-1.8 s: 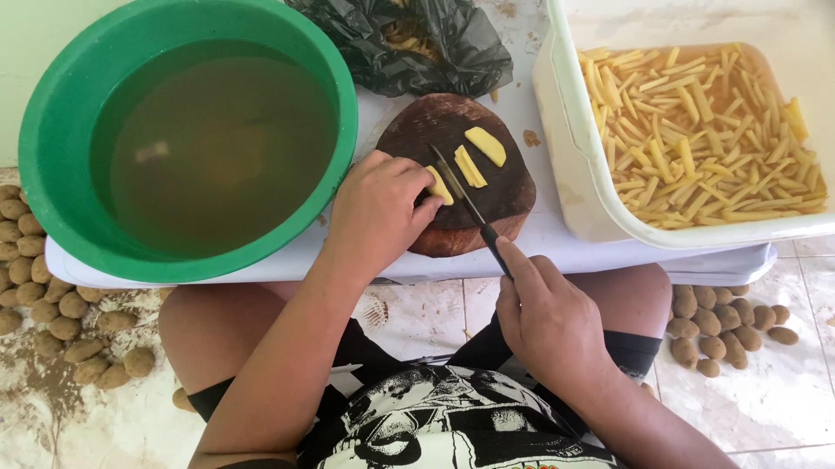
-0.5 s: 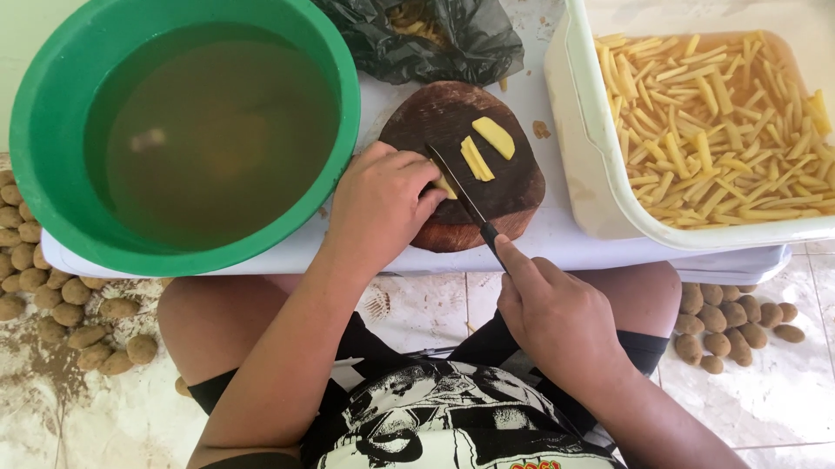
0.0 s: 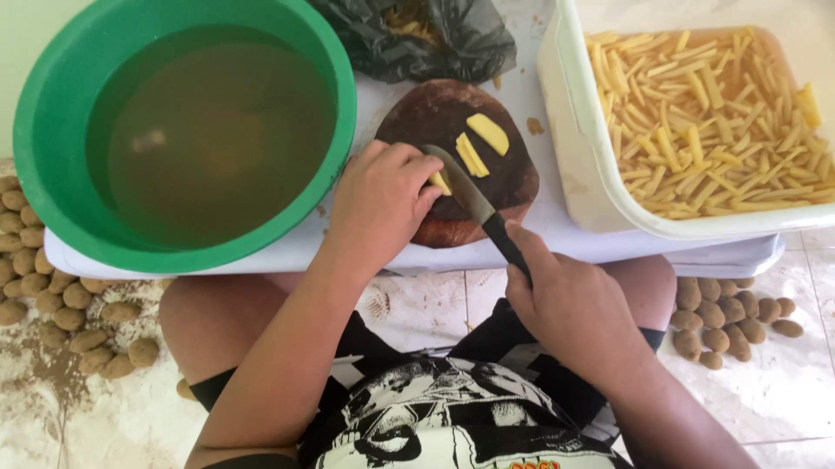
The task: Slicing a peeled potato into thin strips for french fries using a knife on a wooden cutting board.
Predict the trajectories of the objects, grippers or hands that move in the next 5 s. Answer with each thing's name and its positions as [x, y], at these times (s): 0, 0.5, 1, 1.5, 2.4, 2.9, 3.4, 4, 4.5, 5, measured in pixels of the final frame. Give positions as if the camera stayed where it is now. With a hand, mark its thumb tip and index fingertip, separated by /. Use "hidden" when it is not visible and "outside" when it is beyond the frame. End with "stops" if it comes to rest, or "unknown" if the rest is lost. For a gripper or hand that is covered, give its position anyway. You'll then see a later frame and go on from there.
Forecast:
black-handled kitchen knife: [487, 216] [498, 220] [526, 198] [509, 203] [489, 203] [498, 200] [483, 204] [479, 207] [470, 207] [480, 211]
left hand: [437, 191]/[435, 169] [424, 175]/[450, 144] [446, 158]/[450, 160] [460, 186]/[450, 163] [460, 187]/[446, 168] [451, 198]/[437, 161] [447, 188]/[434, 165] [446, 187]/[432, 171] [444, 188]/[430, 170] [444, 191]/[426, 180]
right hand: [517, 275]/[516, 226] [546, 273]/[525, 238] [561, 251]/[553, 220] [542, 256]/[535, 222] [525, 260]/[515, 231] [533, 256]/[524, 218] [518, 261]/[511, 225] [513, 262]/[505, 225] [514, 265]/[493, 228] [513, 266]/[505, 229]

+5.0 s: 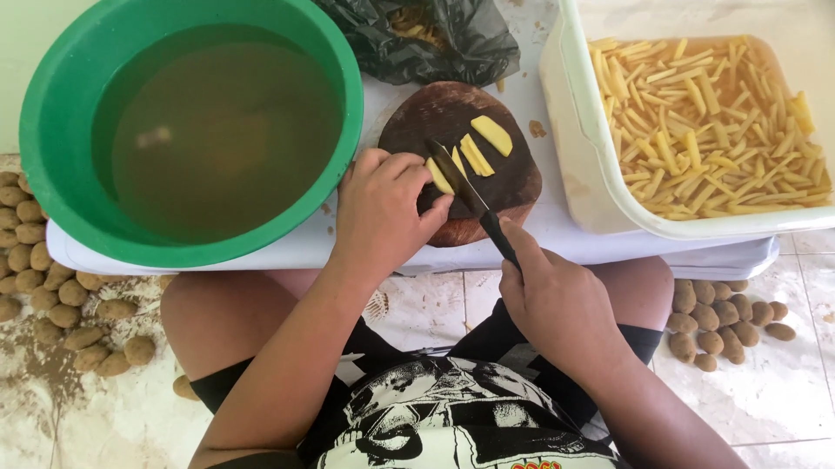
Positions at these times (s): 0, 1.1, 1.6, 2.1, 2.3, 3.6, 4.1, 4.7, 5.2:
black-handled kitchen knife: [483, 212] [494, 216] [532, 194] [507, 208] [504, 209] [500, 210] [565, 193] [787, 162] [750, 161]
bunch of thin potato strips: [475, 155] [475, 155] [475, 155] [461, 168] [460, 166] [459, 158] [525, 108] hidden hidden
half-moon potato slice: [493, 134] [493, 134] [493, 134] [493, 134] [493, 134] [493, 134] [493, 134] [493, 134] [506, 145]
left hand: [447, 193]/[429, 181] [436, 185]/[446, 157] [435, 191]/[431, 177] [443, 183]/[443, 163] [444, 183]/[447, 161] [454, 171]/[454, 168] [446, 175]/[449, 163] [473, 154]/[492, 136] [488, 129]/[504, 143]
right hand: [515, 267]/[507, 230] [533, 260]/[517, 234] [568, 238]/[562, 206] [552, 252]/[534, 222] [546, 253]/[526, 225] [545, 258]/[519, 225] [615, 261]/[593, 220] [814, 236]/[819, 188] [767, 242]/[790, 191]

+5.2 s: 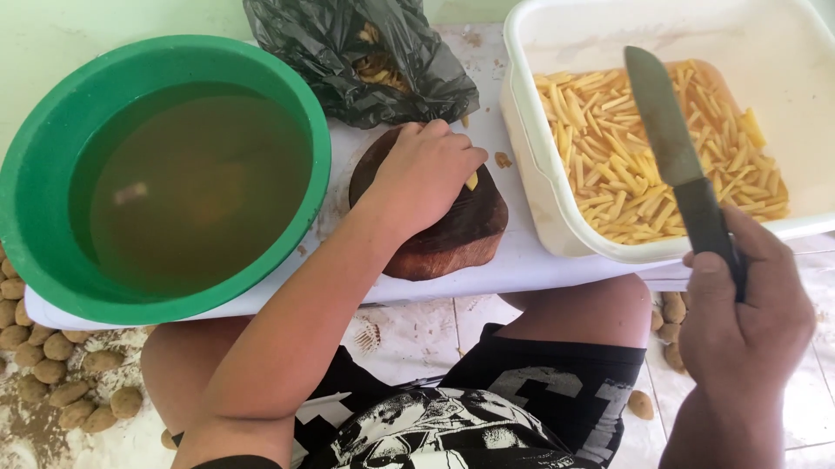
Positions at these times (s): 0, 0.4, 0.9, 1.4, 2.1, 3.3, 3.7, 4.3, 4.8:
black-handled kitchen knife: [690, 184] [584, 209] [452, 237] [451, 234] [445, 233] [440, 230] [450, 237] [462, 239] [458, 233]
half-moon potato slice: [470, 177] [453, 184] [416, 203] [418, 202] [420, 205] [414, 199] stops
left hand: [451, 164]/[469, 175] [424, 171]/[432, 187] [420, 221]/[418, 213] [424, 221]/[413, 217] [421, 216]/[414, 216] [418, 213]/[418, 211] [417, 218]/[419, 214] stops
right hand: [715, 260]/[730, 209] [615, 283]/[635, 235] [485, 292]/[479, 255] [498, 287]/[478, 254] [491, 291]/[469, 254] [485, 300]/[466, 257] [492, 302]/[476, 257] [501, 307]/[489, 260] [496, 297]/[484, 252]

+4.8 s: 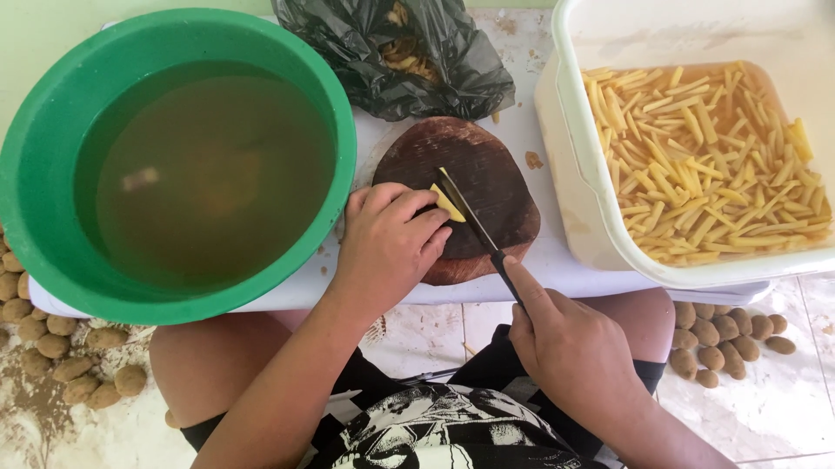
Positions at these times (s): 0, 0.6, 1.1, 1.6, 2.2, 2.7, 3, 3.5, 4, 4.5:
black-handled kitchen knife: [487, 240] [491, 241] [488, 241] [506, 252] [528, 267] [526, 248] [514, 253] [507, 251] [502, 253] [510, 254]
half-moon potato slice: [447, 203] [446, 204] [444, 203] [451, 207] [457, 206] [456, 210] [457, 210] [453, 202] [458, 205] [471, 198]
left hand: [442, 223]/[446, 221] [441, 227]/[445, 217] [441, 225]/[447, 217] [443, 230]/[442, 218] [440, 209]/[454, 195] [442, 212]/[439, 193] [448, 211]/[447, 193] [445, 211]/[449, 198] [442, 205]/[447, 201] [469, 209]/[472, 219]
right hand: [524, 309]/[514, 262] [534, 298]/[522, 252] [518, 332]/[519, 257] [578, 303]/[543, 272] [586, 323]/[571, 282] [575, 290]/[562, 257] [560, 302]/[540, 268] [553, 301]/[531, 263] [547, 304]/[525, 264] [552, 304]/[530, 271]

